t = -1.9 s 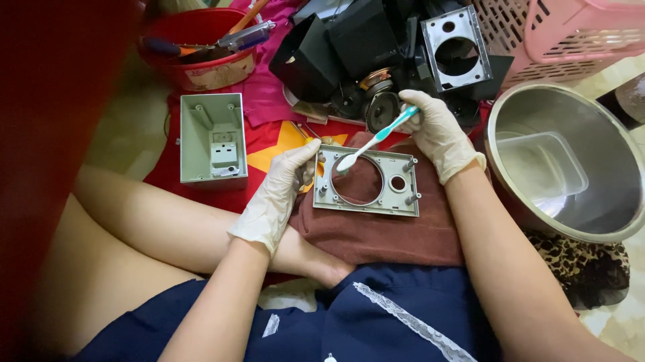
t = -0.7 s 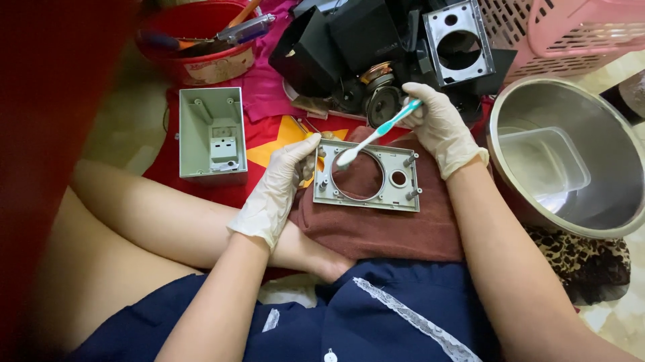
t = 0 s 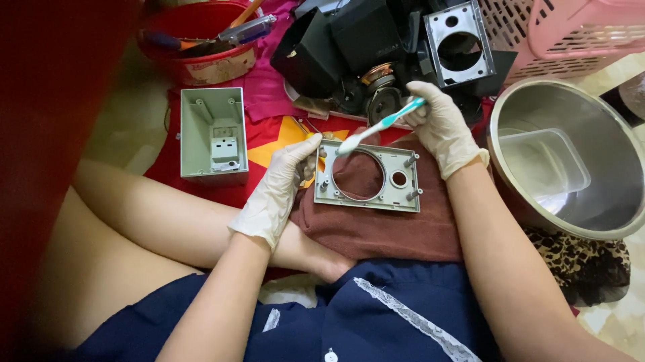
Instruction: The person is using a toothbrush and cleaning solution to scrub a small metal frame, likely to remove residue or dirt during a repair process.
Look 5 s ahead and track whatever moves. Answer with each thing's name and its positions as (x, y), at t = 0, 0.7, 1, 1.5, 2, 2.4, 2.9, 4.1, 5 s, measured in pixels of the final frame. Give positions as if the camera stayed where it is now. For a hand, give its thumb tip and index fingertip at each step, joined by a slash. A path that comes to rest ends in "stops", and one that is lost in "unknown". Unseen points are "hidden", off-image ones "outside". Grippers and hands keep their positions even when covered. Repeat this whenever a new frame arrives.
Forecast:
teal and white toothbrush: (382, 125) (385, 126) (383, 131) (381, 134) (373, 138) (373, 135) (371, 141) (377, 106) (385, 120)
gray and silver speaker faceplate frame: (367, 176) (368, 178) (368, 178) (367, 177) (365, 176) (365, 177) (366, 178) (362, 175) (332, 163)
left hand: (315, 139)/(320, 150) (315, 139)/(322, 150) (316, 140)/(323, 150) (315, 138)/(322, 150) (314, 138)/(320, 151) (312, 139)/(319, 150) (316, 139)/(322, 151) (313, 131)/(323, 148) (287, 117)/(298, 148)
right hand: (411, 79)/(426, 111) (409, 82)/(425, 112) (410, 80)/(425, 111) (409, 81)/(425, 113) (401, 89)/(414, 119) (400, 87)/(411, 119) (394, 86)/(400, 116) (425, 66)/(423, 90) (444, 64)/(413, 84)

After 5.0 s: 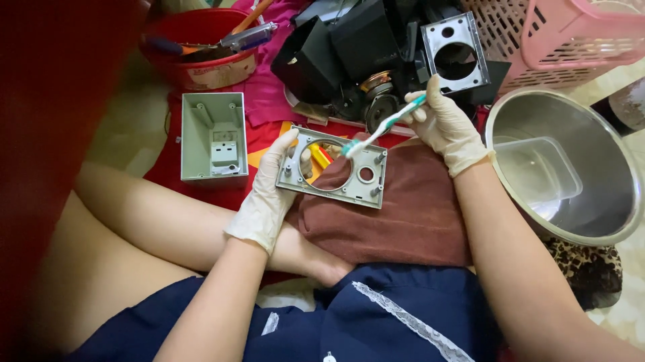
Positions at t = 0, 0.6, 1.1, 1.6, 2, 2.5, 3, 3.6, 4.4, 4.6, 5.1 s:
teal and white toothbrush: (384, 127) (390, 124) (413, 116) (421, 83) (404, 109) (375, 141) (368, 136) (391, 129) (411, 138) (406, 139) (400, 129)
gray and silver speaker faceplate frame: (333, 168) (334, 167) (341, 168) (403, 161) (377, 182) (377, 183) (367, 174) (355, 167) (345, 159) stops
left hand: (289, 122)/(299, 153) (293, 123)/(297, 158) (309, 129)/(308, 148) (367, 237)/(362, 196) (359, 228)/(354, 153) (331, 172)/(332, 181) (316, 144)/(318, 154) (306, 136)/(306, 144) (293, 130)/(291, 139) stops
right hand: (440, 73)/(410, 93) (430, 73)/(410, 98) (455, 70)/(437, 91) (494, 76)/(461, 79) (481, 74)/(452, 84) (413, 96)/(400, 111) (408, 91)/(398, 105) (421, 83)/(416, 100) (442, 77)/(436, 101) (437, 75)/(429, 102) (428, 74)/(425, 99)

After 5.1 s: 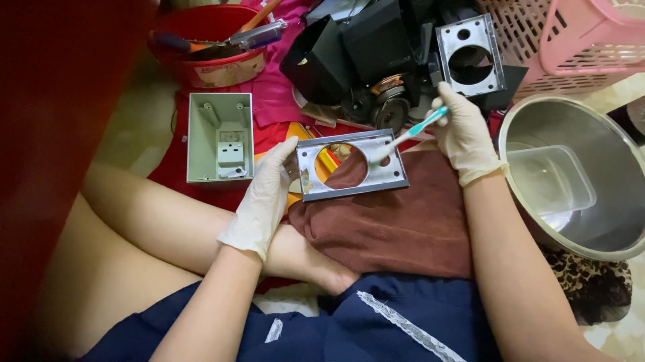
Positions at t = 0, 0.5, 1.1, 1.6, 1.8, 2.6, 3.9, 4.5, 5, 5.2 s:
teal and white toothbrush: (409, 134) (416, 124) (414, 126) (410, 143) (425, 121) (408, 143) (394, 133) (452, 112) (418, 104) (401, 142)
gray and silver speaker faceplate frame: (351, 165) (352, 163) (352, 165) (353, 165) (354, 164) (353, 163) (374, 173) (376, 171) (337, 138) (323, 132)
left hand: (300, 133)/(298, 141) (299, 133)/(298, 140) (301, 133)/(298, 143) (303, 133)/(299, 139) (302, 133)/(299, 140) (302, 133)/(298, 140) (321, 145)/(325, 152) (382, 148)/(358, 159) (312, 123)/(319, 138) (299, 120)/(305, 136)
right hand: (440, 78)/(436, 103) (445, 77)/(444, 99) (443, 80)/(439, 103) (436, 83)/(436, 103) (453, 78)/(449, 99) (433, 82)/(431, 102) (447, 79)/(428, 104) (543, 96)/(499, 110) (489, 100)/(458, 102) (461, 112)/(442, 115)

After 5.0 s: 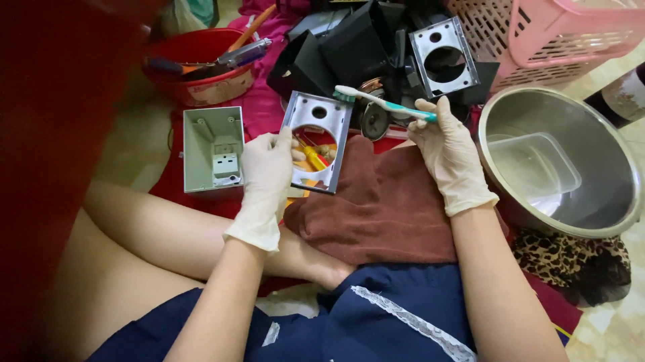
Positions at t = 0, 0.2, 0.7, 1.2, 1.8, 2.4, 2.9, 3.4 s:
teal and white toothbrush: (386, 105) (374, 141) (365, 119) (357, 165) (355, 155) (346, 151) (356, 126) (370, 106)
gray and silver speaker faceplate frame: (313, 142) (300, 137) (290, 139) (290, 141) (298, 143) (303, 147) stops
left hand: (288, 130)/(296, 144) (276, 128)/(283, 143) (263, 129)/(275, 143) (263, 130)/(275, 145) (270, 132)/(281, 148) (274, 134)/(283, 149) stops
right hand: (448, 95)/(422, 100) (425, 108)/(409, 113) (408, 114)/(395, 117) (398, 127)/(389, 131) (403, 124)/(391, 131) (397, 121)/(384, 126) (406, 114)/(391, 120) (416, 103)/(397, 115)

